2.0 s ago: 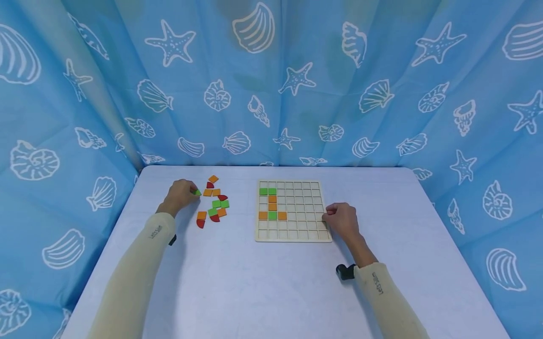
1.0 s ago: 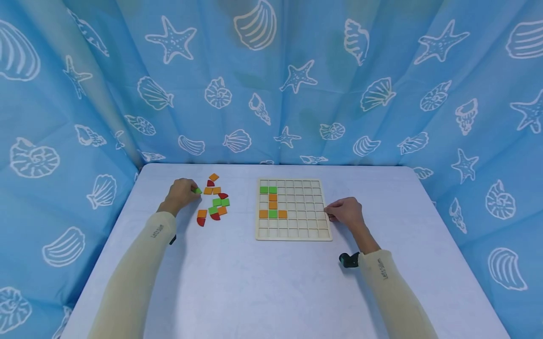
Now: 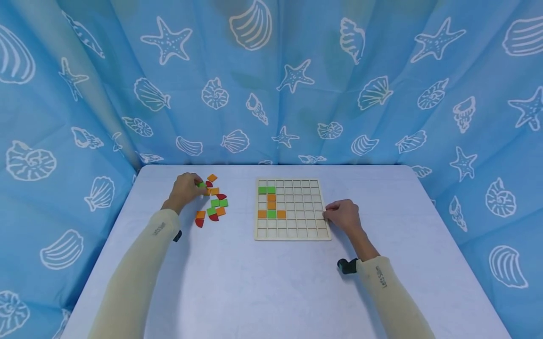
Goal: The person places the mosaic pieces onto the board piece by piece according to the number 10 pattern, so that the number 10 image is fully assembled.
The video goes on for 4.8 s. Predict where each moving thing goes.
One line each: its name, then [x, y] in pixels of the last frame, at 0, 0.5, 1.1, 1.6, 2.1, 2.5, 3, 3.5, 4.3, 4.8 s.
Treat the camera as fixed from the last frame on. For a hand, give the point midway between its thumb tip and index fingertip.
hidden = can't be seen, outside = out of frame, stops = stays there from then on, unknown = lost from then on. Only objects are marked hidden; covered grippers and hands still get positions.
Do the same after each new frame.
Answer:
green square tile: [202, 186] [255, 179] [296, 187] [300, 191] stops
left hand: [212, 187] [262, 181] [302, 188] [305, 191] [305, 190] [302, 189] [288, 183] [233, 180] [216, 189] [208, 189]

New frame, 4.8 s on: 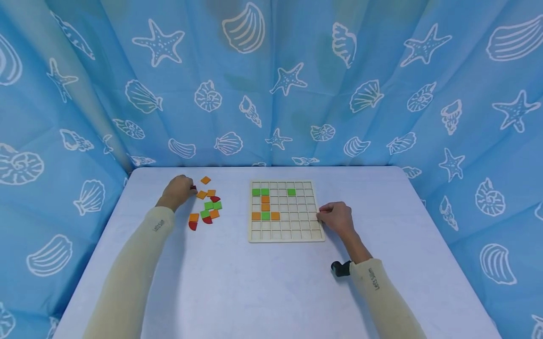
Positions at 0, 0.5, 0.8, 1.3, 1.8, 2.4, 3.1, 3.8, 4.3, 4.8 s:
red quarter-circle tile: [193, 188] [196, 188] [195, 186] [207, 178] [253, 182] [281, 188] [284, 192] stops
left hand: [202, 191] [205, 192] [206, 192] [215, 178] [260, 180] [286, 187] [289, 190] [291, 193] [284, 184] [236, 177]

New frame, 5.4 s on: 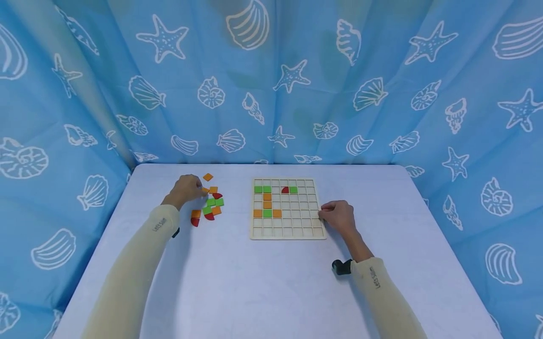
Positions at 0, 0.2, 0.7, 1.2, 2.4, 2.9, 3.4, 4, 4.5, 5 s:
orange square tile: [204, 190] [205, 190] [206, 190] [207, 184] [285, 195] stops
left hand: [212, 191] [213, 192] [214, 193] [217, 187] [290, 195] [291, 196] [288, 195] [231, 191] [206, 209] [204, 213]

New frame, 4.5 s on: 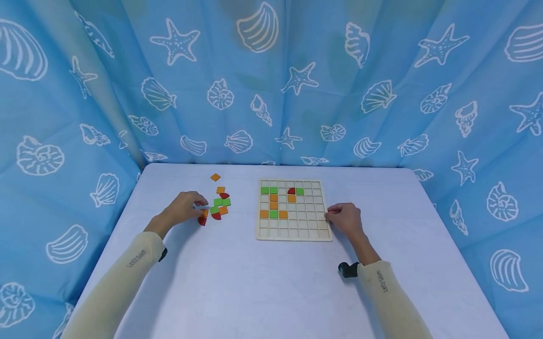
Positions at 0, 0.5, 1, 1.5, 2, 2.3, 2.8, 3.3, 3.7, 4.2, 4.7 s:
orange square tile: [204, 214] [203, 214] [207, 213] [212, 205] [253, 200] [278, 200] [293, 206] stops
left hand: [214, 208] [211, 213] [216, 213] [222, 206] [261, 199] [285, 201] [298, 206] [300, 207] [299, 207] [287, 197] [246, 182]

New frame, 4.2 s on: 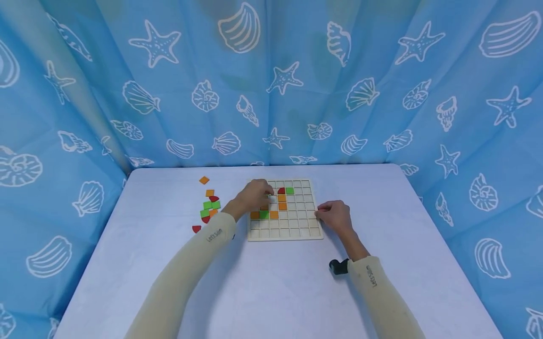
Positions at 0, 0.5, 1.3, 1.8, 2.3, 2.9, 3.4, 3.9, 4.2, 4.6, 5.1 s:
orange square tile: [210, 193] [210, 193] [210, 192] [210, 191] [219, 183] [258, 191] [282, 211] [285, 214] stops
left hand: [277, 197] [235, 184] [218, 195] [219, 195] [227, 186] [266, 193] [285, 210] [288, 213] stops

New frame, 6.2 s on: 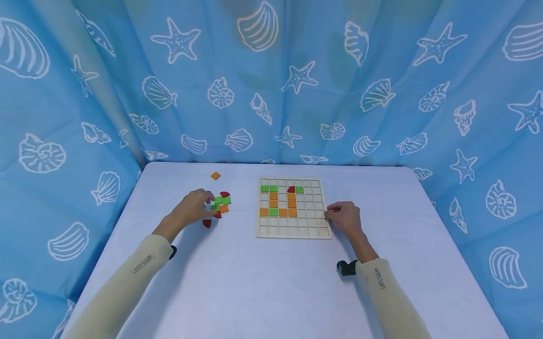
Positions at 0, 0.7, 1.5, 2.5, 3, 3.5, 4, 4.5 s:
red quarter-circle tile: [207, 223] [208, 224] [212, 224] [262, 211] [288, 217] [294, 221] stops
left hand: [223, 207] [216, 224] [219, 223] [267, 208] [293, 212] [297, 215] [300, 219] [301, 220]

